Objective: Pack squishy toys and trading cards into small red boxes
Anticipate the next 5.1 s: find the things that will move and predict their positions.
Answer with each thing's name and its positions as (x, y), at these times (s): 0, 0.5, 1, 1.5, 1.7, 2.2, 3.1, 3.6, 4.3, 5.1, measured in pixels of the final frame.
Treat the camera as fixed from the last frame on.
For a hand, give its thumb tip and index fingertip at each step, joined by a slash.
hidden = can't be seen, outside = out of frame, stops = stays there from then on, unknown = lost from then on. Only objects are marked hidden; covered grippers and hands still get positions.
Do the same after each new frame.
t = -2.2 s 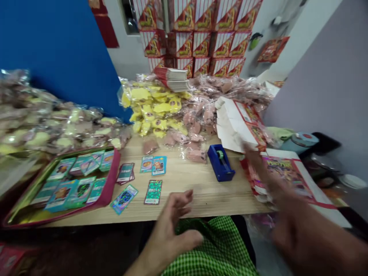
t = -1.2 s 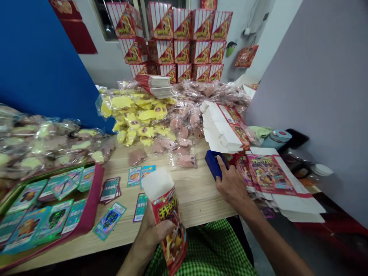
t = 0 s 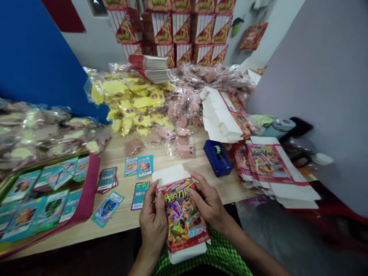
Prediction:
small red printed box: (183, 215) (182, 231) (179, 243) (174, 245) (175, 246) (171, 179) (172, 184) (173, 185) (176, 187) (188, 202)
left hand: (162, 192)/(161, 183) (160, 204)/(156, 190) (160, 216)/(159, 203) (161, 232)/(163, 218) (162, 233)/(166, 221) (166, 182)/(173, 176) (167, 193)/(171, 188) (166, 195)/(166, 190) (175, 195)/(176, 191) (162, 187)/(160, 188)
right hand: (192, 190)/(186, 178) (192, 193)/(187, 186) (184, 204)/(185, 210) (184, 219)/(178, 224) (186, 223)/(181, 230) (226, 164)/(227, 166) (228, 180)/(231, 184) (173, 192)/(179, 158) (173, 192)/(185, 164) (204, 161)/(197, 154)

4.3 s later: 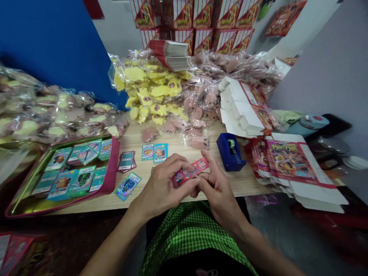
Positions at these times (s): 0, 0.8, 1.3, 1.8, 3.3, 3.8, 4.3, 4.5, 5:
small red printed box: (191, 173) (200, 189) stops
bagged yellow squishy toy: hidden hidden hidden hidden hidden hidden (200, 140) (205, 145) (226, 146)
bagged pink squishy toy: hidden hidden hidden hidden hidden hidden (66, 103) (139, 117) (201, 141)
left hand: (194, 178)/(196, 174) (178, 172)/(176, 172) (151, 188)/(153, 190) (133, 127)/(134, 128) (129, 119)/(124, 109) unknown
right hand: (192, 175)/(202, 152) (220, 152)/(213, 145) (213, 142)/(212, 139) (159, 131)/(161, 125) unknown

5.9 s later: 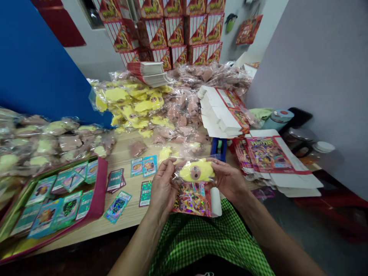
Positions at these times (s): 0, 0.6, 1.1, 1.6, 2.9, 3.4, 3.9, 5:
small red printed box: (194, 201) (195, 188) (198, 186) (192, 183) (190, 223) (190, 223) (181, 200) (160, 183)
green holographic trading card: (145, 193) (145, 193) (145, 193) (145, 193) (147, 190) (160, 172) (179, 147) hidden
blue holographic trading card: (117, 207) (117, 207) (117, 207) (117, 207) (143, 192) (157, 173) (173, 148) hidden
bagged yellow squishy toy: (196, 171) (237, 174) (198, 181) hidden hidden hidden hidden hidden
left hand: (174, 161)/(173, 159) (201, 206)/(192, 168) (209, 202)/(181, 166) (209, 196)/(169, 166) (138, 199)/(138, 199) (170, 201)/(158, 199) (167, 182)/(157, 170) (152, 191)/(137, 185)
right hand: (210, 164)/(204, 161) (247, 162)/(242, 160) (229, 164)/(212, 152) (201, 179)/(185, 169) (154, 191)/(152, 195) (162, 173)/(163, 175) (198, 152)/(187, 141) (167, 176)/(161, 175)

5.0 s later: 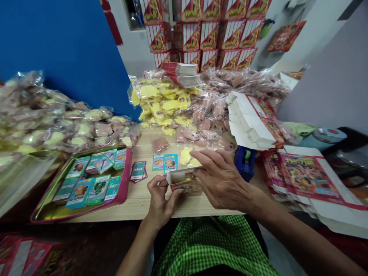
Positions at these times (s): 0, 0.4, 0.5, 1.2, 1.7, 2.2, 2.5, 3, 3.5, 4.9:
small red printed box: (185, 182) (190, 182) (189, 181) (189, 184) (189, 186) (192, 190) (186, 192) (199, 179) (206, 177) (219, 179)
left hand: (179, 189)/(167, 180) (177, 190)/(168, 177) (178, 191)/(170, 177) (172, 186)/(174, 183) (177, 196)/(179, 187) (183, 196)/(187, 189) (185, 207)/(188, 192) (200, 186)/(208, 182) (207, 184)/(216, 180) (220, 185)/(227, 179)
right hand: (200, 178)/(193, 176) (214, 179)/(203, 171) (209, 178)/(197, 173) (207, 179)/(197, 166) (211, 186)/(200, 177) (208, 193)/(204, 198) (214, 197)/(206, 199) (253, 175)/(254, 167) (254, 177)/(250, 166) (231, 182)/(228, 157)

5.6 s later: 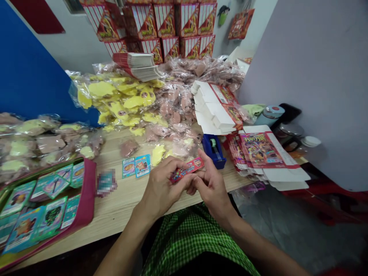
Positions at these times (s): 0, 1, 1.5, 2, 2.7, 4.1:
small red printed box: (187, 171) (99, 202) (6, 236) stops
small red printed box: (261, 150) (262, 149) (161, 186) (164, 213) (178, 199) (182, 231)
right hand: (189, 175)/(195, 150) (259, 162)/(254, 149) (191, 220)/(164, 215) (169, 193)/(157, 184) (183, 175)/(177, 167) (187, 196)/(189, 202)

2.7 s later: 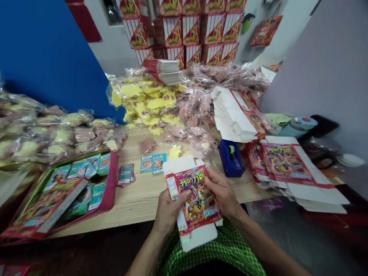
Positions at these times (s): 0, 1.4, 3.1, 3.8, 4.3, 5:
small red printed box: (195, 201) (199, 232) (184, 183) (165, 195) (167, 193) (150, 202)
left hand: (192, 192)/(188, 185) (187, 207)/(186, 199) (174, 192)/(176, 187) (172, 193)/(167, 186) (174, 192)/(178, 186) (127, 195)/(120, 197)
right hand: (202, 177)/(195, 169) (205, 199)/(207, 205) (237, 176)/(241, 184) (175, 193)/(174, 162) (177, 193)/(183, 161) (207, 169)/(204, 150)

